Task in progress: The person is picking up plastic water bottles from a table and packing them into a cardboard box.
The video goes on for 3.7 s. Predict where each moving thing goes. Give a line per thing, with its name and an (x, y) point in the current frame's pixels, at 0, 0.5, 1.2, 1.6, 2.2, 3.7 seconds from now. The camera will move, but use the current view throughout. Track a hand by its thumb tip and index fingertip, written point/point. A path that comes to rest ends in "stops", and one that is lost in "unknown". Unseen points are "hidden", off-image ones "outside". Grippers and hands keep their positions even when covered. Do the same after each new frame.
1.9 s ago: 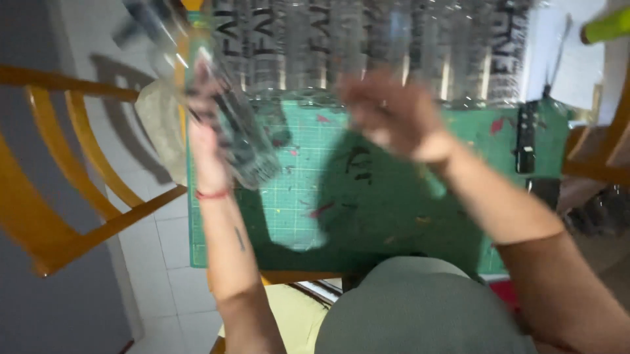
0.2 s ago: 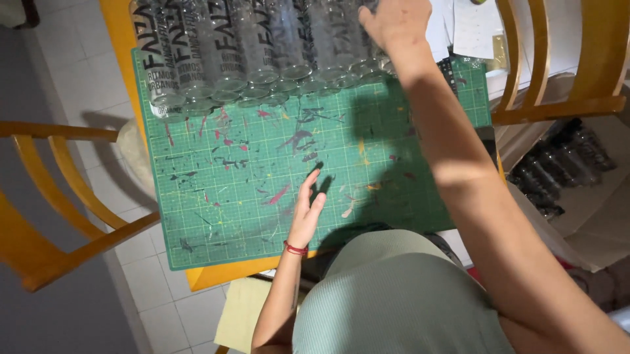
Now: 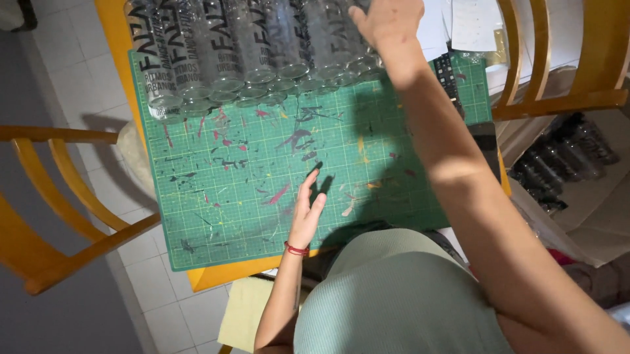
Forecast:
clear bottle with black cap: hidden hidden hidden (494, 197) (492, 194) (565, 197)
left hand: (321, 194)/(317, 171) (363, 199)/(355, 176) (589, 224)/(577, 218) (580, 214)/(571, 209) (564, 183)/(553, 177) (576, 216)/(562, 180)
right hand: (348, 6)/(381, 22) (438, 105)/(462, 68) (529, 216)/(526, 216) (496, 185)/(506, 178) (489, 169)/(493, 165) (502, 180)/(520, 181)

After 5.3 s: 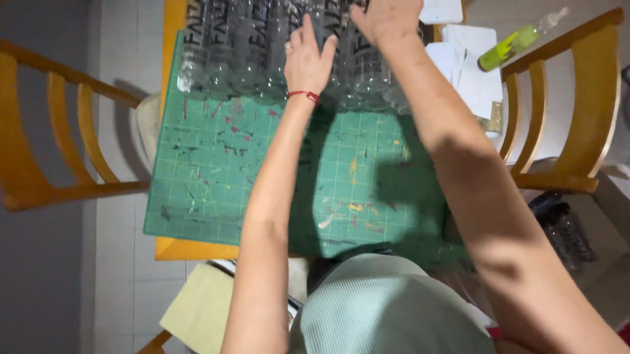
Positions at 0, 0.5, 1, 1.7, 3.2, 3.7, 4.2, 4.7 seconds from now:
clear bottle with black cap: (368, 49) (361, 55) (351, 63) hidden hidden hidden hidden hidden
clear bottle with black cap: hidden hidden hidden hidden hidden (481, 297) (515, 279) (505, 248)
left hand: (332, 37)/(304, 15) (338, 34)/(311, 15) (313, 54)/(293, 34) (465, 255)/(467, 251) (507, 279)/(506, 269) (506, 281)/(498, 274) (527, 288)/(506, 263) (519, 254)/(497, 236)

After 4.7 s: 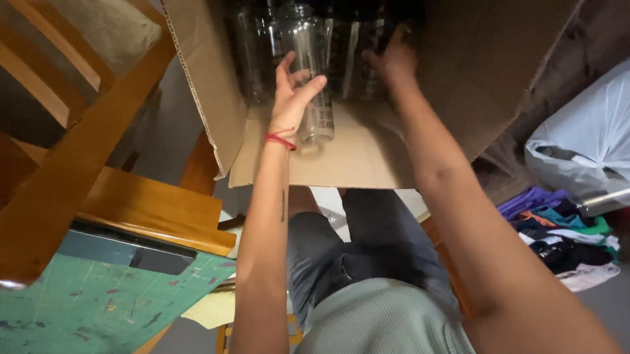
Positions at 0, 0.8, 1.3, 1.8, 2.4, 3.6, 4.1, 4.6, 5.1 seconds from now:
clear bottle with black cap: (308, 77) (297, 56) (338, 97) (294, 274) (92, 343) (0, 285) (10, 291) stops
clear bottle with black cap: (386, 59) (316, 82) (291, 137) (238, 348) outside outside outside outside outside
clear bottle with black cap: hidden hidden (395, 49) (410, 50) (158, 346) (2, 274) (2, 265) (12, 264) (12, 264)
left hand: (322, 78)/(293, 52) (287, 64)/(312, 52) (262, 112)/(300, 81) (203, 343)/(270, 238) outside/(102, 324) (41, 317)/(40, 283) (28, 322)/(28, 278) (4, 306)/(19, 276) (3, 289)/(16, 253)
right hand: (365, 50)/(402, 22) (332, 78)/(332, 46) (395, 26)/(421, 14) (388, 23)/outside outside/(85, 334) (74, 297)/(17, 277) (59, 290)/(4, 263) (57, 290)/(7, 258) (62, 289)/(9, 259)

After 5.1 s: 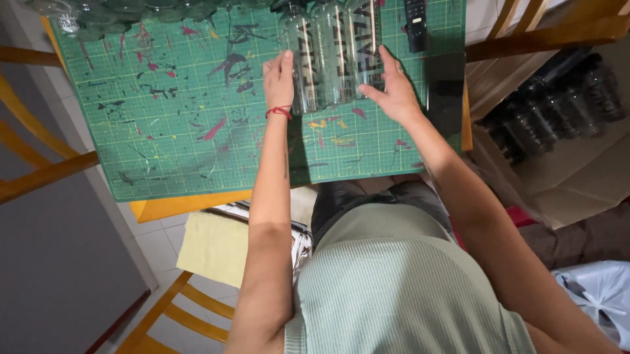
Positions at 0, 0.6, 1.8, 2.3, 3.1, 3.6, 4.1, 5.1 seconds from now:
clear bottle with black cap: (301, 59) (321, 61) stops
clear bottle with black cap: hidden hidden hidden hidden (537, 104) (536, 116) (530, 113) (607, 107)
clear bottle with black cap: hidden hidden hidden hidden hidden hidden (540, 83) (599, 126)
left hand: (286, 53)/(283, 50) (271, 54)/(267, 53) (561, 163)/(554, 159) (552, 142)/(549, 137) (554, 111)/(531, 97) (534, 118)/(516, 109) (532, 116)/(514, 110) (592, 122)/(571, 122)
right hand: (358, 87)/(382, 45) (357, 86)/(381, 45) (489, 107)/(494, 100) unknown

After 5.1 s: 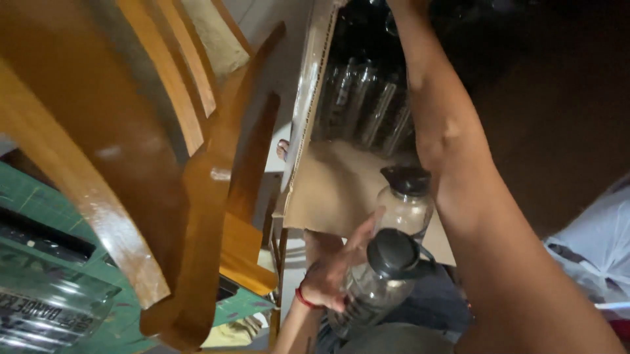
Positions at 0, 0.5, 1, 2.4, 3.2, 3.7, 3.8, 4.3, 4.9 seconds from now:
clear bottle with black cap: (404, 211) (373, 308) (168, 335) outside stops
clear bottle with black cap: (377, 280) outside outside outside stops
clear bottle with black cap: hidden (432, 22) (388, 313) (12, 311) stops
left hand: (342, 306)/(378, 218) outside/(357, 347) outside outside/(7, 299) (8, 299)/(22, 275) outside outside (364, 310)/(367, 283) (388, 223)/(390, 210)

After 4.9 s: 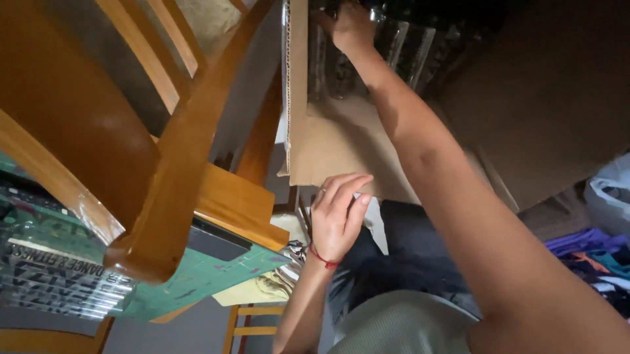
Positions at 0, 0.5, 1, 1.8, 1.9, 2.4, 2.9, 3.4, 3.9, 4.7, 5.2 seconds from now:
clear bottle with black cap: (341, 57) (342, 59) (359, 109) (349, 174) (348, 174) (409, 178) (375, 200) (370, 213) (295, 282) outside (57, 320)
clear bottle with black cap: hidden hidden hidden (362, 53) (377, 56) (382, 219) (346, 269) (343, 282) (261, 348) outside (58, 335)
clear bottle with black cap: hidden hidden hidden hidden hidden (381, 60) (370, 51) (375, 50) (415, 91) outside outside
left hand: (364, 194)/(370, 179) (356, 179)/(354, 158) (349, 124)/(361, 103) (348, 200)/(345, 160) (343, 196)/(346, 159) (355, 257)/(391, 194) (311, 288)/(357, 200) (304, 300)/(358, 210) outside/(289, 281) outside (47, 353)/(56, 318)
right hand: (314, 13)/(329, 12) (347, 16)/(351, 11) (390, 9)/(380, 31) (357, 36)/(384, 37) (378, 43)/(412, 28) (449, 127)/(430, 129) (366, 29)/(389, 23) (368, 15)/(380, 17) (401, 30)/(441, 22) outside/(187, 323) outside

